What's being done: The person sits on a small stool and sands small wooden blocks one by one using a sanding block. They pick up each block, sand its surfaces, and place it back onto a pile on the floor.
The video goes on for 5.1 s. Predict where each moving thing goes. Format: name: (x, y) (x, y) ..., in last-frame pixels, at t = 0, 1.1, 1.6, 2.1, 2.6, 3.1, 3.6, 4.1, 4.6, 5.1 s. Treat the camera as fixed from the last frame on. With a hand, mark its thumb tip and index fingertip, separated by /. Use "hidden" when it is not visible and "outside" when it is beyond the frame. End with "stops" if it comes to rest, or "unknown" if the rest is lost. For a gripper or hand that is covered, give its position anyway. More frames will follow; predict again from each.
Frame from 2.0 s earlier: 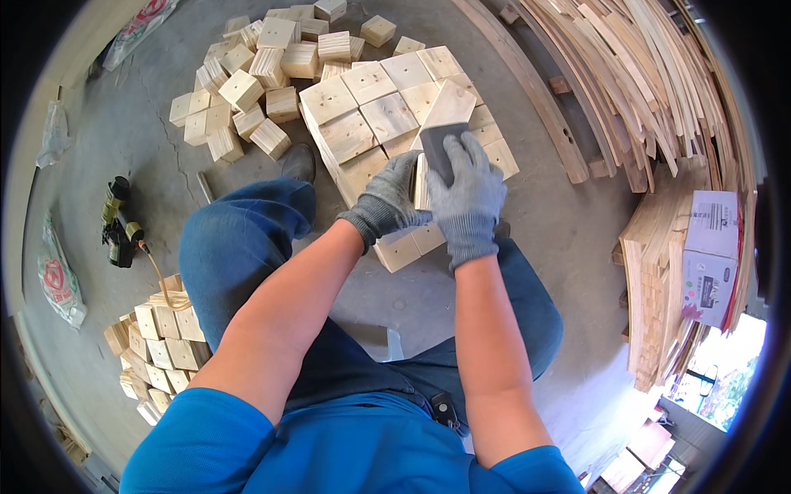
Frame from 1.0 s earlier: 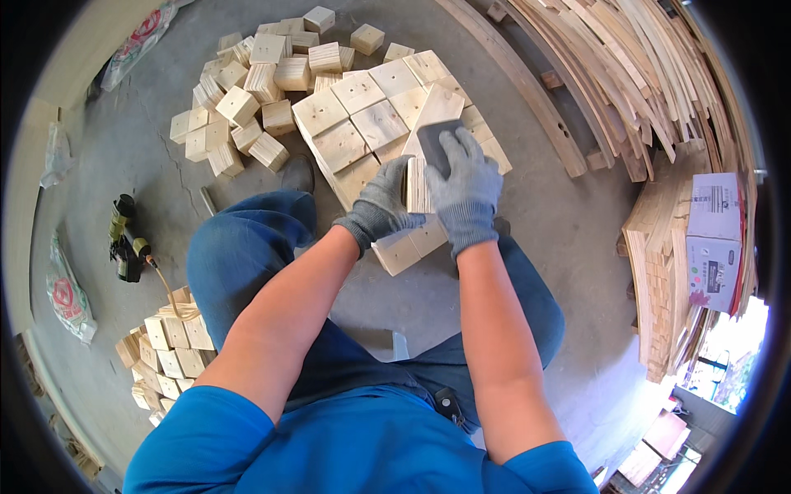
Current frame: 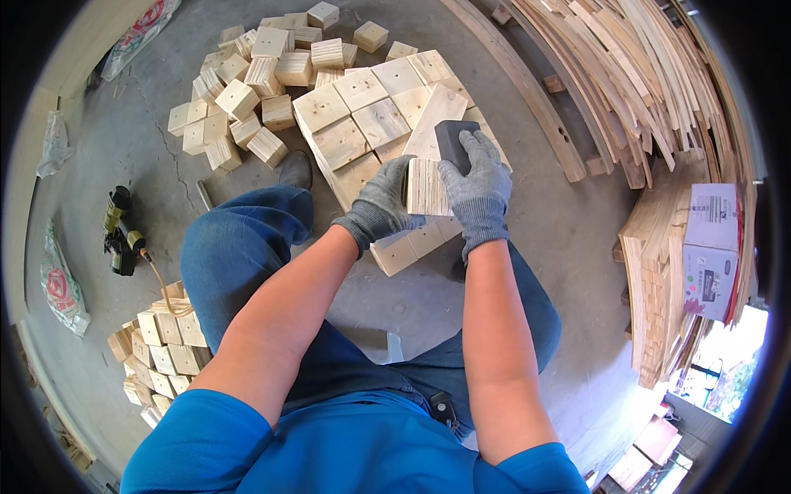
dark sanding block: (459, 148) (443, 190) (434, 178) (499, 174) (524, 205) (521, 200) (514, 200) (511, 199) (506, 196) (504, 196)
layered wooden cube: (429, 188) (427, 185) (425, 186) (434, 186) (433, 180) (404, 167) (411, 182) (403, 170) stops
left hand: (427, 220)/(413, 160) (427, 215)/(414, 159) (427, 215)/(414, 159) (426, 219)/(415, 160) (438, 214)/(420, 155) (406, 157)/(394, 163) (419, 176)/(387, 180) (404, 165)/(376, 150) (400, 210)/(387, 133) (393, 205)/(390, 133)
right hand: (445, 167)/(465, 137) (428, 212)/(447, 177) (422, 202)/(435, 167) (489, 190)/(508, 163) (514, 218)/(537, 199) (507, 218)/(532, 195) (501, 218)/(525, 194) (500, 218)/(523, 194) (494, 216)/(517, 190) (494, 218)/(516, 192)

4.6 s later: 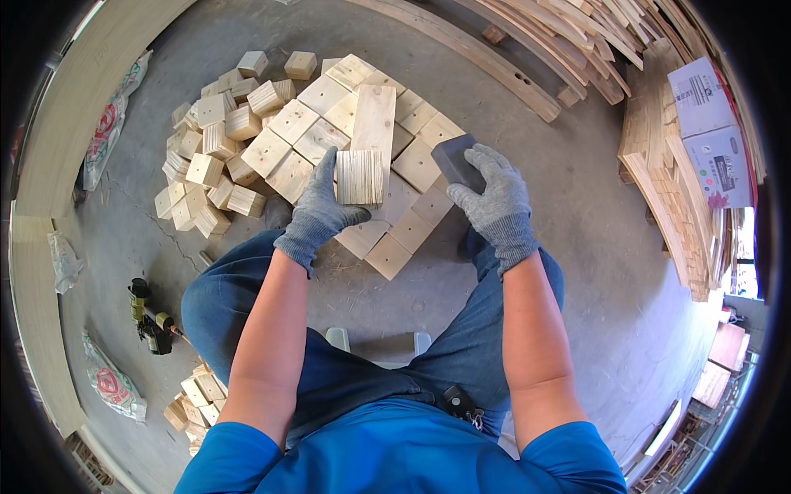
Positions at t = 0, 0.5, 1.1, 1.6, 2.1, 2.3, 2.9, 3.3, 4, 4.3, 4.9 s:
dark sanding block: (460, 164) (458, 165) (458, 166) (458, 167) (460, 168) (460, 168) (462, 169) (478, 169) (514, 178) (527, 181) (561, 200)
layered wooden cube: (360, 177) (360, 177) (360, 177) (361, 178) (351, 157) (345, 156) (355, 160) (378, 167) (424, 271) (436, 252) (467, 202)
left hand: (367, 216)/(330, 150) (361, 214)/(334, 149) (362, 213)/(335, 150) (362, 214)/(339, 141) (333, 155)/(331, 145) (310, 151)/(319, 145) (294, 148)/(342, 138) (328, 163)/(353, 145) (405, 259)/(411, 266) (410, 239)/(419, 260) (435, 190)/(458, 207)

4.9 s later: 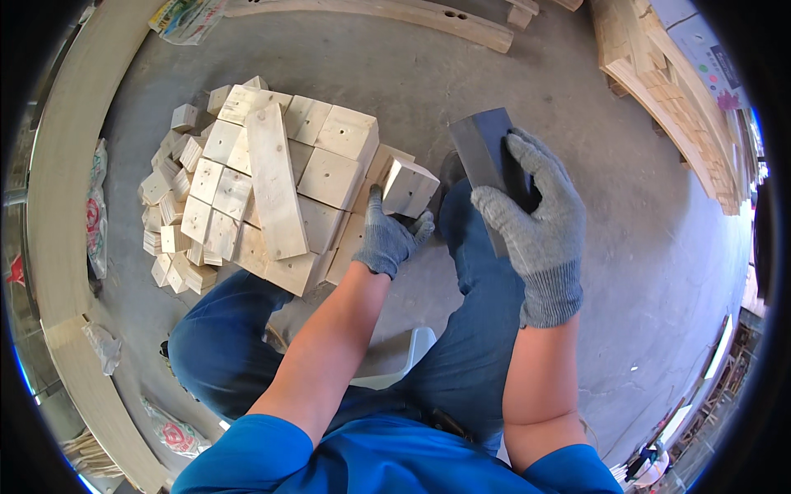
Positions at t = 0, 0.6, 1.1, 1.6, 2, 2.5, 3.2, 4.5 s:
dark sanding block: (494, 173) (497, 176) (496, 179) (493, 181) (496, 183) (518, 181) (460, 157) (217, 260)
layered wooden cube: (409, 189) (402, 167) (391, 161) (391, 161) (391, 161) (391, 161) (391, 161) (400, 158)
left hand: (372, 186)/(410, 193) (369, 167)/(413, 184) (400, 183)/(414, 194) (389, 173)/(410, 177) (414, 186)/(426, 191) (438, 226)/(429, 208) (394, 306)/(383, 273) (184, 269)/(200, 233)
right hand: (478, 193)/(513, 141) (479, 211)/(514, 151) (480, 216)/(513, 154) (479, 225)/(512, 160) (482, 225)/(517, 161) (505, 210)/(537, 156) (450, 176)/(481, 130) (392, 178)/(411, 129)

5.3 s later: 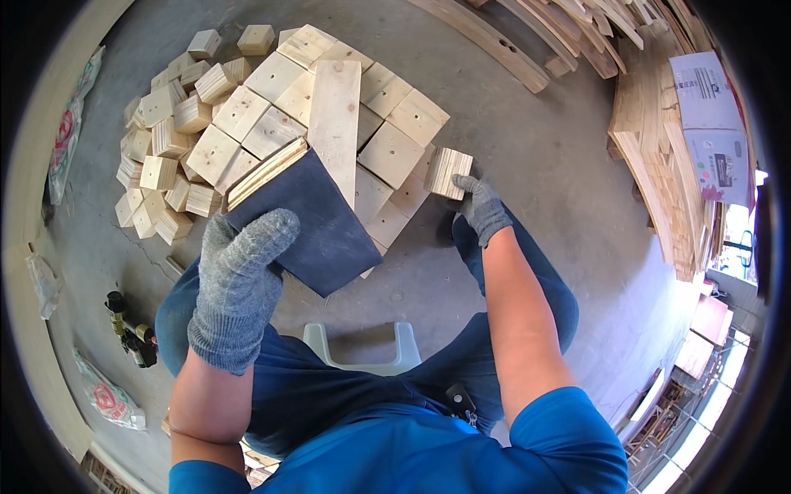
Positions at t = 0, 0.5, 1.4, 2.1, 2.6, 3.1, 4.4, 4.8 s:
dark sanding block: (303, 219) (319, 215) (330, 215) (335, 218) (334, 221) (338, 220) (362, 216) (391, 217)
layered wooden cube: (450, 173) (445, 178) (434, 178) (448, 164) (438, 163) (437, 161) (445, 163) (445, 163)
left hand: (279, 225)/(284, 176) (300, 222)/(297, 172) (315, 222)/(313, 178) (326, 224)/(321, 182) (317, 227)/(311, 182) (324, 224)/(314, 183) (364, 204)/(358, 174) (387, 190)/(390, 171)
right hand: (453, 178)/(460, 158) (456, 183)/(453, 175) (438, 148)/(449, 164) (456, 181)/(454, 164) (435, 178)/(441, 165) (430, 178)/(434, 166) (472, 174)/(477, 160) (476, 214)/(504, 147)

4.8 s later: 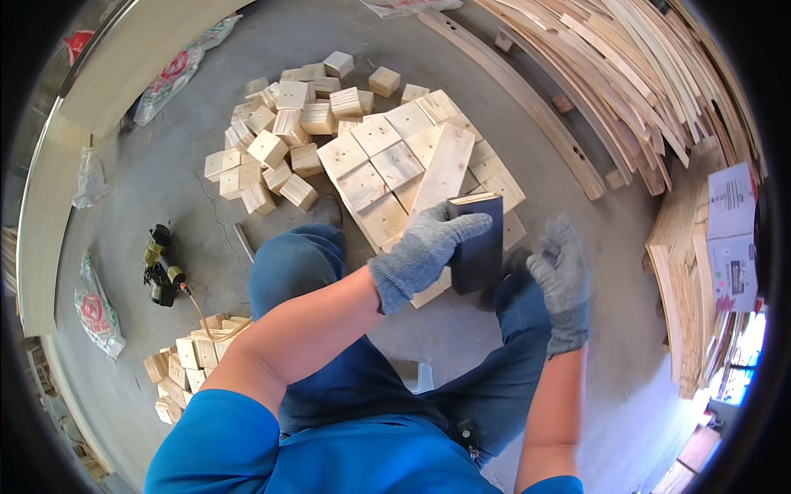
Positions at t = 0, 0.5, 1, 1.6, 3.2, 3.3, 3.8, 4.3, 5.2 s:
dark sanding block: (476, 243) (478, 218) (481, 207) (580, 237) (596, 276) (593, 268) (581, 264) (592, 262) (583, 263)
short flat wooden plank: (441, 179) (441, 179) (441, 179) (433, 184) (438, 323) (426, 329) (424, 333) (466, 326) (427, 202)
left hand: (483, 221)/(482, 214) (470, 203)/(476, 201) (460, 198)/(477, 201) (425, 254)/(389, 207) (405, 345)/(391, 330) (404, 339)/(394, 333) (402, 340)/(389, 325) (422, 350)/(415, 318) (398, 266)/(371, 232)
right hand: (530, 260)/(558, 220) (459, 252)/(492, 205) (464, 247)/(500, 197) (565, 253)/(583, 233) (581, 287)/(599, 275) (576, 282)/(597, 268) (564, 278)/(587, 260) (571, 277)/(600, 262) (563, 278)/(594, 261)

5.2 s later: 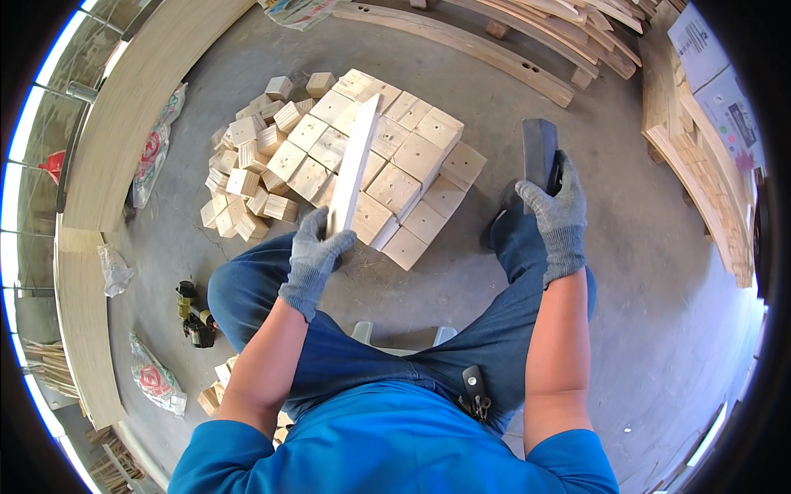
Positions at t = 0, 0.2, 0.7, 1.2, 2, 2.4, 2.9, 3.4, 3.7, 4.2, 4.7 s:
dark sanding block: (540, 161) (539, 161) (536, 159) (531, 161) (524, 162) (519, 158) (512, 152) (505, 147) (497, 145) (483, 140) (478, 147)
short flat wooden plank: (353, 167) (346, 147) (374, 156) (374, 156) (372, 157) stops
left hand: (351, 233)/(328, 213) (355, 210)/(320, 191) (385, 216)/(345, 190) (384, 218)/(344, 187) (382, 217)/(346, 192) (382, 220)/(346, 192) (370, 211)/(341, 197) (309, 174)/(288, 165) (235, 161)/(222, 154) (270, 221)/(254, 211) (249, 196)/(227, 177)
right hand: (520, 184)/(557, 155) (520, 183)/(558, 153) (516, 186)/(554, 153) (512, 189)/(551, 152) (507, 191)/(545, 152) (503, 189)/(539, 148) unknown

